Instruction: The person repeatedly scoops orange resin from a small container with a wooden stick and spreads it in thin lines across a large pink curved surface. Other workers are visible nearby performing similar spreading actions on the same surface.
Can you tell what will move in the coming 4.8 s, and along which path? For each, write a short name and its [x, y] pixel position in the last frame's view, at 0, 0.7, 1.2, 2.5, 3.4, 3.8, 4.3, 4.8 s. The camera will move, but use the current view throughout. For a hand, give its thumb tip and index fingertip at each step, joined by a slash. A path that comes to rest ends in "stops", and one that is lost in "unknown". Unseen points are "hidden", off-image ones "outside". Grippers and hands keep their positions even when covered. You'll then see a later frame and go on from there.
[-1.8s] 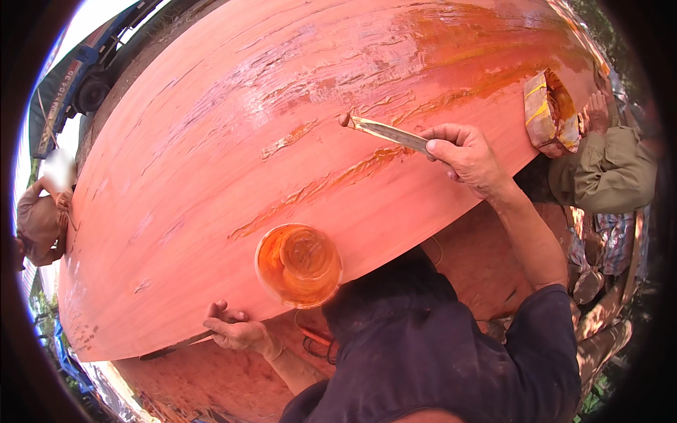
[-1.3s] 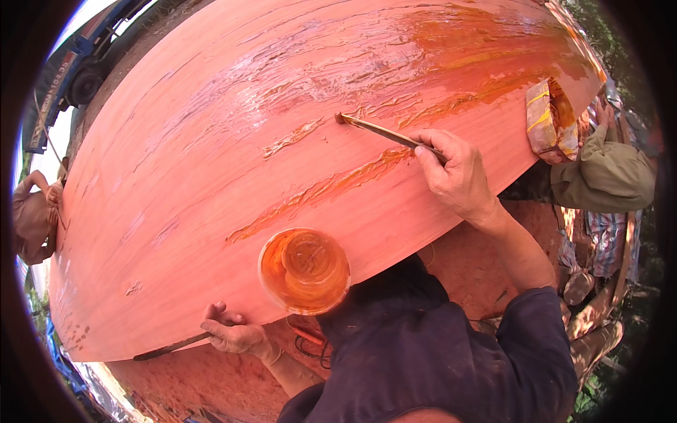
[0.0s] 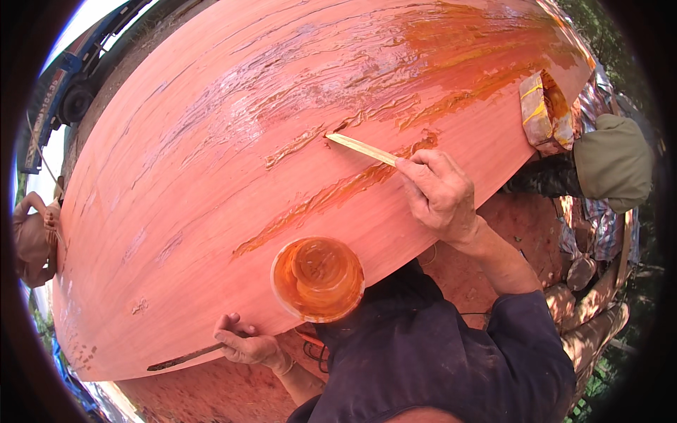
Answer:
wide bamboo spreading stick: [372, 152] [381, 138] [378, 132] [360, 150] [375, 143] [385, 144] [378, 160] [413, 145]
thin dark scraper blade: [190, 355] [191, 355] [191, 354] [190, 352] [189, 346] [182, 339] [198, 322] [223, 296]
left hand: [213, 335]/[222, 313] [213, 334]/[224, 313] [213, 333]/[224, 313] [213, 331]/[225, 311] [212, 330]/[225, 310] [207, 325]/[220, 307] [182, 315]/[199, 299] [264, 343]/[265, 335]
right hand: [411, 176]/[403, 161] [420, 161]/[414, 148] [419, 148]/[409, 135] [404, 174]/[393, 159] [414, 167]/[408, 154] [416, 173]/[410, 158] [401, 185]/[399, 175] [456, 171]/[447, 160]

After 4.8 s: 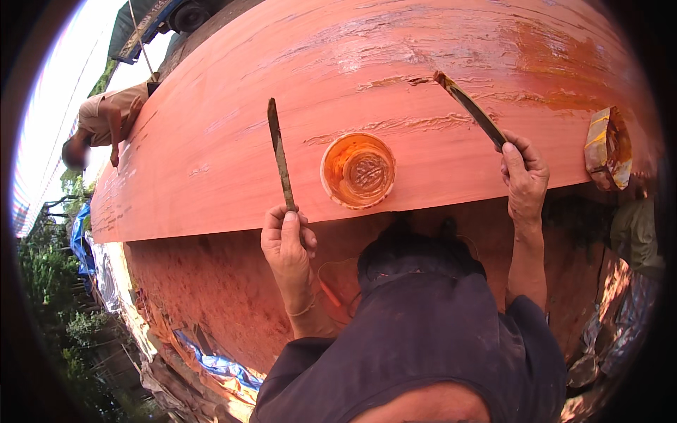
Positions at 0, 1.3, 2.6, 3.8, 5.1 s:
wide bamboo spreading stick: [474, 110] [539, 163] [537, 156] [536, 173] [537, 151]
thin dark scraper blade: [280, 157] [383, 104] [346, 159] [374, 181] [374, 181]
cut-down plastic jug resin container: [608, 148] [608, 148] [608, 148] [610, 151] [260, 69]
left hand: [289, 211]/[293, 207] [406, 183]/[396, 166] [356, 206]/[340, 201] [604, 139]/[580, 138] [196, 97]/[213, 118]
right hand: [505, 145]/[500, 134] [547, 188]/[540, 182] [557, 184]/[552, 175] [545, 188]/[539, 182] [555, 172]/[550, 166]

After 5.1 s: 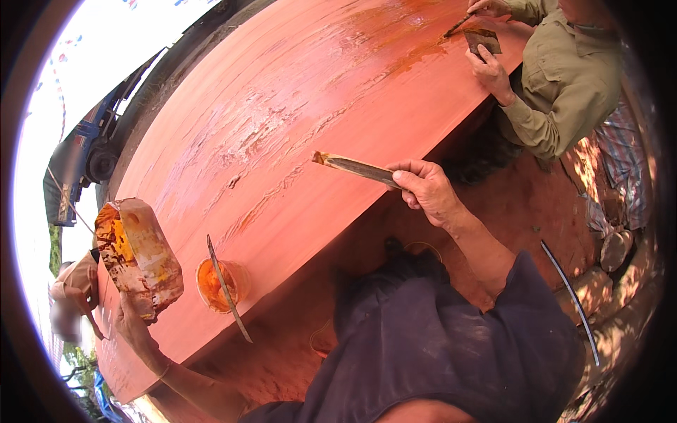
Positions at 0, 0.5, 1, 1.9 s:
wide bamboo spreading stick: [363, 170] [226, 218] [144, 250] [165, 258]
cut-down plastic jug resin container: [137, 257] [141, 280] [147, 279] [148, 279]
left hand: [119, 287]/[136, 293] [133, 297]/[144, 305] [136, 290]/[140, 294] [135, 270]/[134, 275]
right hand: [395, 173]/[387, 171] [250, 210]/[247, 203] [149, 239]/[151, 236] [176, 255]/[172, 252]

